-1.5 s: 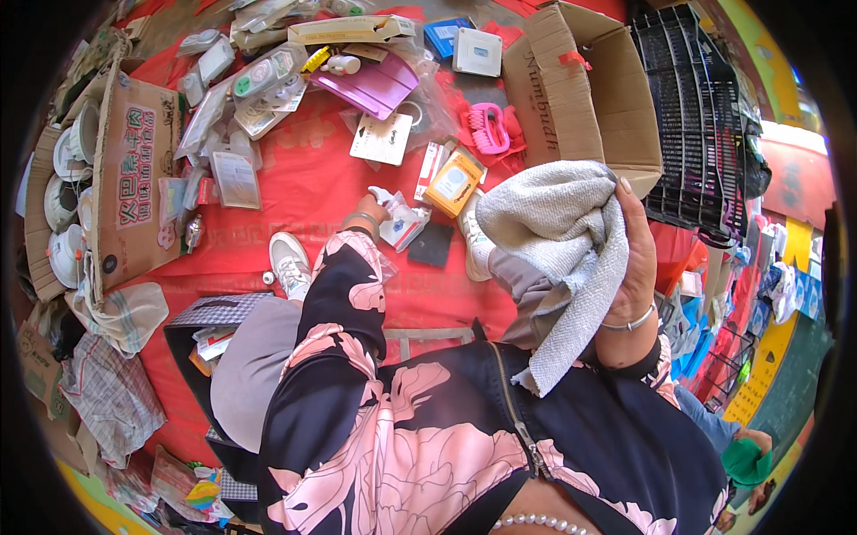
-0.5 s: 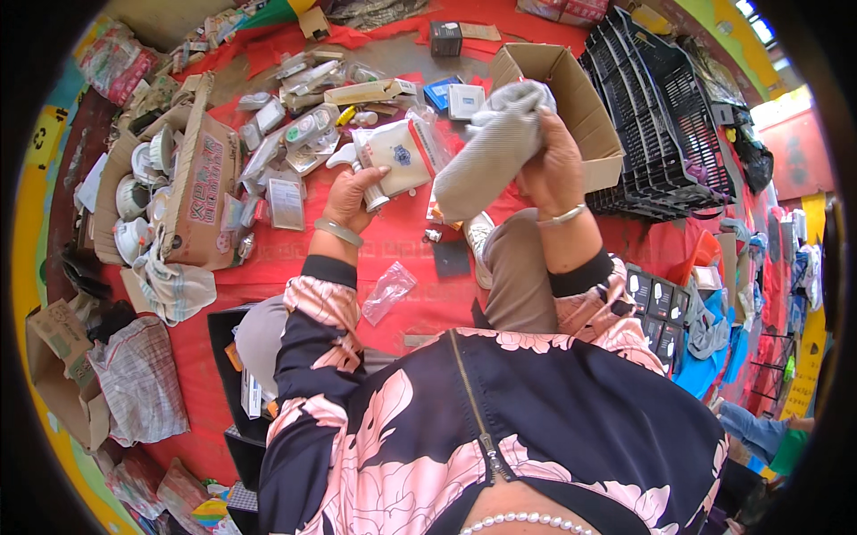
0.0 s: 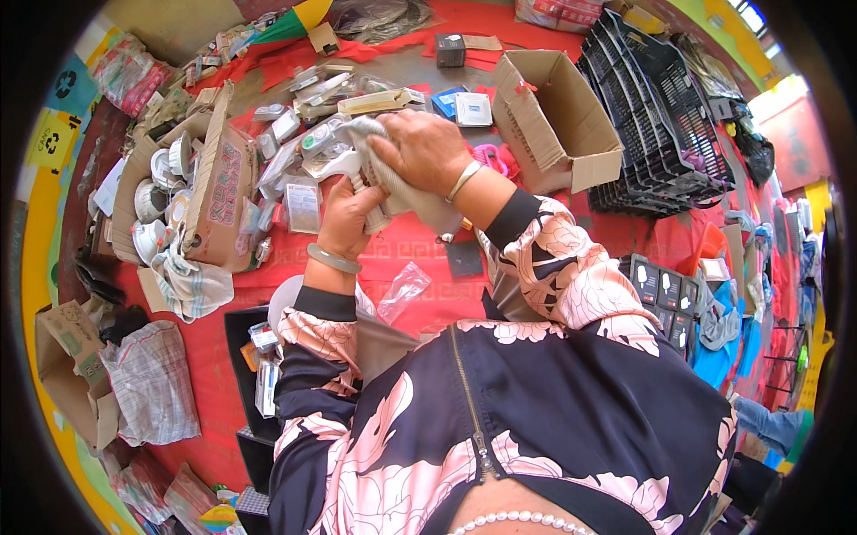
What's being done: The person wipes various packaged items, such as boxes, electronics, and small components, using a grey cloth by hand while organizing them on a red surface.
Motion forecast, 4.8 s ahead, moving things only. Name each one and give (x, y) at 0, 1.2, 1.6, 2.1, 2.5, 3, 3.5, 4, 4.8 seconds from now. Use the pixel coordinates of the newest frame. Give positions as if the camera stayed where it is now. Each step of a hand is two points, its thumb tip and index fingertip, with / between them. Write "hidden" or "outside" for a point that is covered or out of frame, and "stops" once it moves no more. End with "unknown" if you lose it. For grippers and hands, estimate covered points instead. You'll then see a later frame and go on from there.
grey cloth: (402, 181) (350, 148) (455, 93) (376, 146) (455, 111) (402, 127) (416, 135) (366, 162) (389, 159)
square panel in clear zip bag: (394, 195) (379, 125) (349, 144) (397, 196) (396, 155) (356, 127) (370, 156) (396, 213) (342, 172)
white plastic lamp socket adapter: (351, 174) hidden (326, 187) (355, 183) (336, 178) (353, 183) (321, 168) (347, 183) (299, 176)
left hand: (385, 183)/(389, 163) (321, 148)/(352, 132) (336, 161)/(341, 140) (385, 188)/(385, 161) (361, 181)/(368, 151) (349, 157)/(363, 143) (343, 149)/(353, 142) (376, 176)/(378, 158) (324, 157)/(330, 148)
right hand: (377, 141)/(385, 125) (377, 172)/(368, 156) (498, 50)/(470, 64) (370, 137)/(382, 121) (453, 64)/(438, 82) (380, 113)/(390, 95) (411, 94)/(402, 100) (359, 164)/(378, 150) (370, 133)/(365, 135)

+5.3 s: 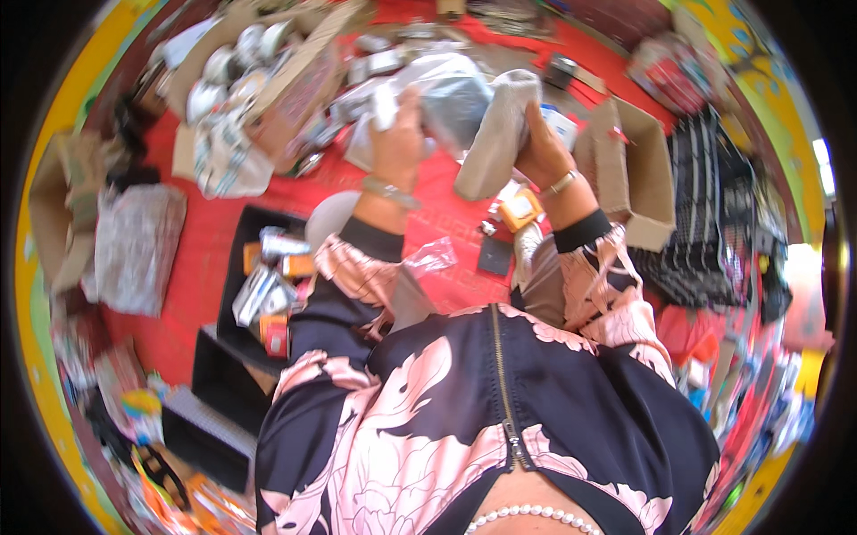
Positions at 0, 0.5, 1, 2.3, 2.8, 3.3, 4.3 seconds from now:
grey cloth: (499, 131) (526, 140) (501, 167) (524, 103) (515, 123) (487, 135) (523, 161)
square panel in clear zip bag: (449, 102) (246, 239) (293, 297) (300, 291) stops
white plastic lamp socket adapter: (384, 110) (222, 274) hidden (470, 153) (492, 166) (490, 151) (485, 122)
left hand: (408, 92)/(414, 98) (230, 256)/(238, 253) (273, 305)/(281, 316) (479, 146)/(487, 135) (497, 174)/(507, 163) (498, 166)/(498, 141) (482, 133)/(486, 114)
right hand: (530, 97)/(497, 101) (530, 110)/(515, 110) (497, 129)/(489, 131) (543, 112)/(527, 100) (532, 101)/(514, 107) (484, 118)/(473, 115) (515, 116)/(491, 126)

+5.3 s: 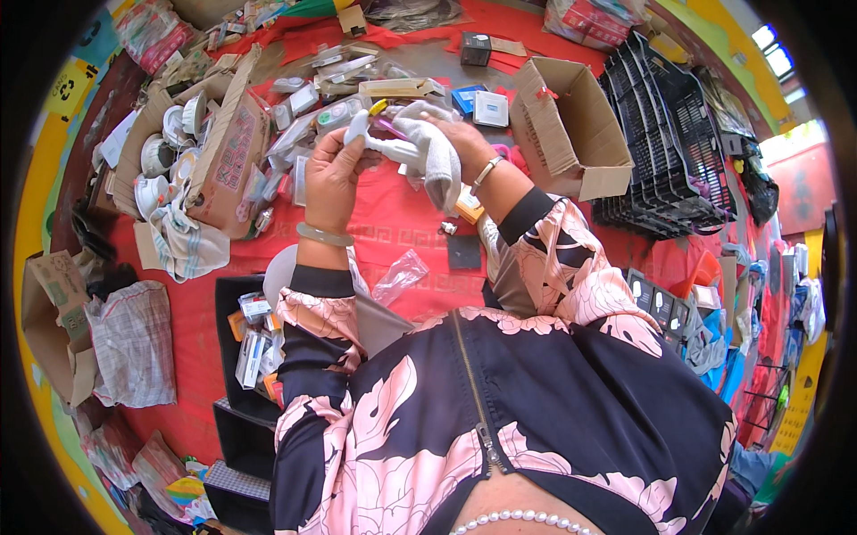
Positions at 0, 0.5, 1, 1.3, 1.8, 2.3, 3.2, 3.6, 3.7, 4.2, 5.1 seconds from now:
grey cloth: (434, 150) (464, 133) (537, 112) (531, 126) (548, 128) (544, 130) (437, 145) (448, 140) (459, 131) (431, 112) (489, 99)
white plastic lamp socket adapter: (375, 139) (220, 282) hidden hidden hidden hidden hidden hidden hidden hidden hidden
tiger night light blister card: hidden (419, 164) (419, 164) (419, 164) (419, 164) (422, 158) (402, 169) (401, 124) (396, 128) (424, 170) (388, 144)
left hand: (351, 139)/(357, 130) (216, 299)/(219, 291) (208, 310)/(214, 307) (306, 146)/(300, 139) (416, 188)/(416, 173) (413, 170)/(413, 165) (397, 155)/(410, 148) (412, 146)/(411, 128) (404, 143)/(401, 124) (421, 177)/(421, 155) (390, 153)/(388, 131)
right hand: (422, 119)/(409, 121) (474, 96)/(460, 97) (578, 100)/(561, 88) (556, 100)/(537, 92) (569, 101)/(550, 96) (563, 100)/(545, 94) (419, 134)/(430, 121) (453, 101)/(449, 100) (466, 94)/(461, 94) (444, 153)/(430, 134) (495, 106)/(492, 92)

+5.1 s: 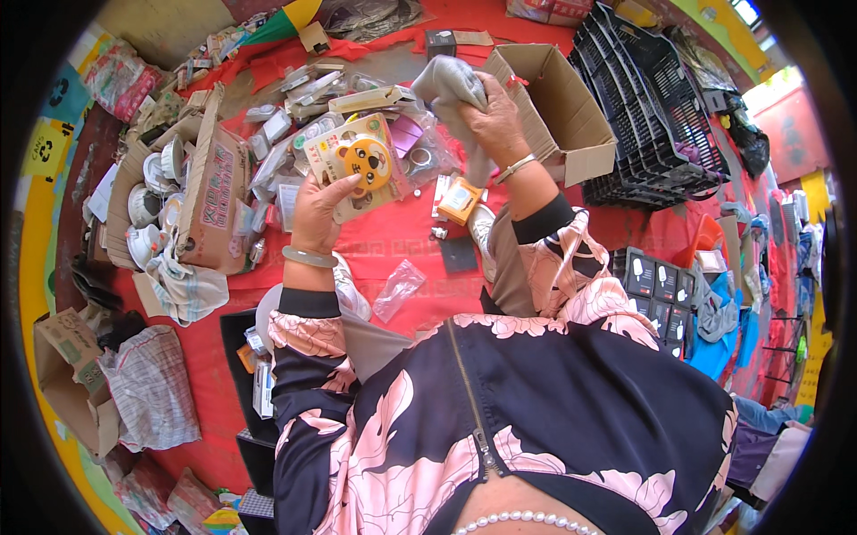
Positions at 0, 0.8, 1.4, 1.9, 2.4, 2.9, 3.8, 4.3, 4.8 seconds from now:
grey cloth: (453, 100) (387, 162) (436, 162) (402, 118) (452, 129) (346, 166) (379, 137) (406, 188) (443, 143)
tiger night light blister card: (356, 166) (343, 152) (330, 149) (327, 162) (337, 150) (393, 202) (329, 151) (345, 139) (365, 158)
left hand: (358, 176)/(354, 153) (356, 160)/(344, 152) (330, 155)/(318, 143) (341, 152)/(350, 139) (323, 161)/(324, 139) (385, 184)/(389, 160) (294, 162)/(317, 139) (307, 156)/(331, 129) (330, 156)/(343, 130)
right hand: (460, 107)/(455, 92) (371, 207)/(372, 201) (424, 138)/(417, 139) (405, 150)/(400, 136) (462, 92)/(453, 82) (390, 172)/(364, 169) (391, 190)/(381, 182) (397, 126)/(388, 132) (437, 101)/(439, 109)

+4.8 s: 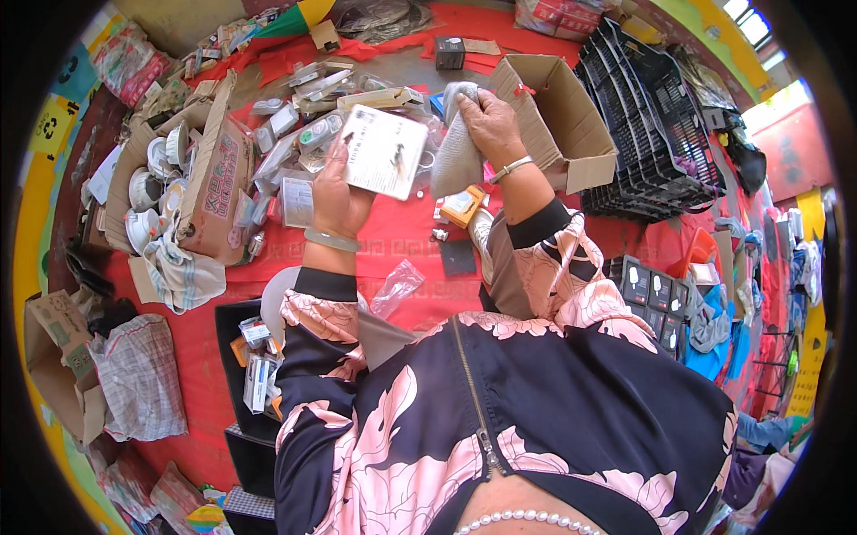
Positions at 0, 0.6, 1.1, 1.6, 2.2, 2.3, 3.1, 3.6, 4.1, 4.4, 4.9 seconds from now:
grey cloth: (457, 143) (405, 165) (451, 139) (434, 175) (468, 101) (461, 101) (486, 110) (482, 132) (475, 143) (479, 144) (528, 130)
tiger night light blister card: (382, 151) (359, 149) (387, 156) (390, 173) (384, 149) (389, 153) (334, 163) (267, 438) (253, 429) hidden hidden
left hand: (348, 146)/(362, 122) (325, 154)/(333, 131) (371, 166)/(374, 132) (378, 179)/(385, 142) (375, 171)/(384, 149) (381, 175)/(390, 152) (311, 205)/(307, 170) (274, 442)/(269, 439) (266, 432)/(258, 433) (251, 411)/(254, 417) (344, 157)/(336, 148)
right hand: (455, 102)/(455, 110) (392, 194)/(390, 183) (467, 105)/(454, 98) (422, 150)/(414, 117) (488, 82)/(482, 73) (477, 90)/(471, 77) (499, 85)/(496, 84) (483, 101)/(474, 104) (474, 110)/(465, 114) (485, 112)/(475, 113) (554, 108)/(536, 101)

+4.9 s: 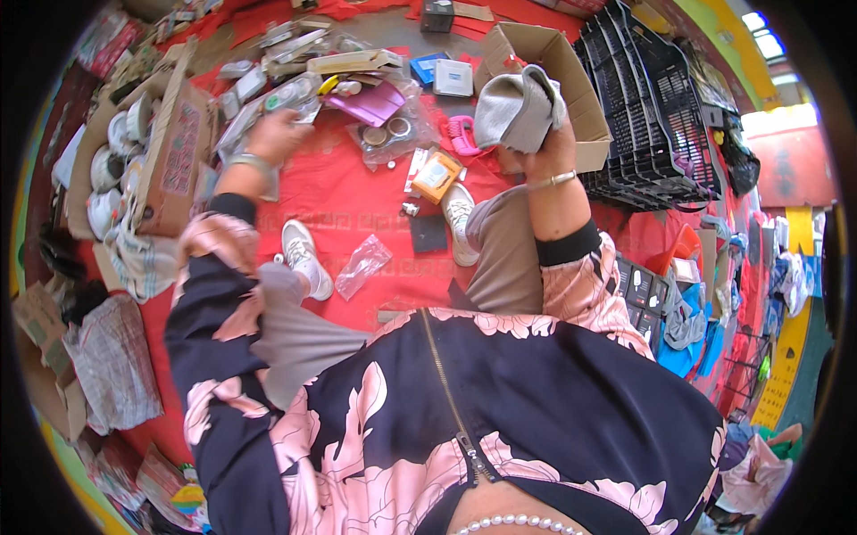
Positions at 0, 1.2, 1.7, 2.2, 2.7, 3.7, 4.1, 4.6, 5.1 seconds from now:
grey cloth: (517, 110) (517, 124) (449, 152) (476, 66) (441, 151) (358, 210) (376, 218) (387, 238) (381, 231)
small orange product box: (437, 177) (399, 102) (361, 110) (444, 48) (455, 27) stops
slim white and red box: (416, 171) (416, 171) (416, 171) (416, 171) (416, 171) (350, 148) (329, 152) (377, 166) (352, 149)
left hand: (305, 129)/(298, 118) (408, 158)/(340, 115) (364, 165)/(303, 121) (343, 156)/(331, 139) (273, 148)/(274, 128) (307, 173)/(292, 146) (304, 157)/(323, 139) (340, 169)/(367, 155) (328, 171)/(345, 121)
right hand: (551, 89)/(531, 78) (550, 102)/(532, 90) (449, 129)/(429, 86) (476, 40)/(475, 42) (456, 126)/(457, 124) (341, 185)/(342, 165) (346, 190)/(344, 157) (363, 195)/(363, 169) (354, 189)/(353, 156)

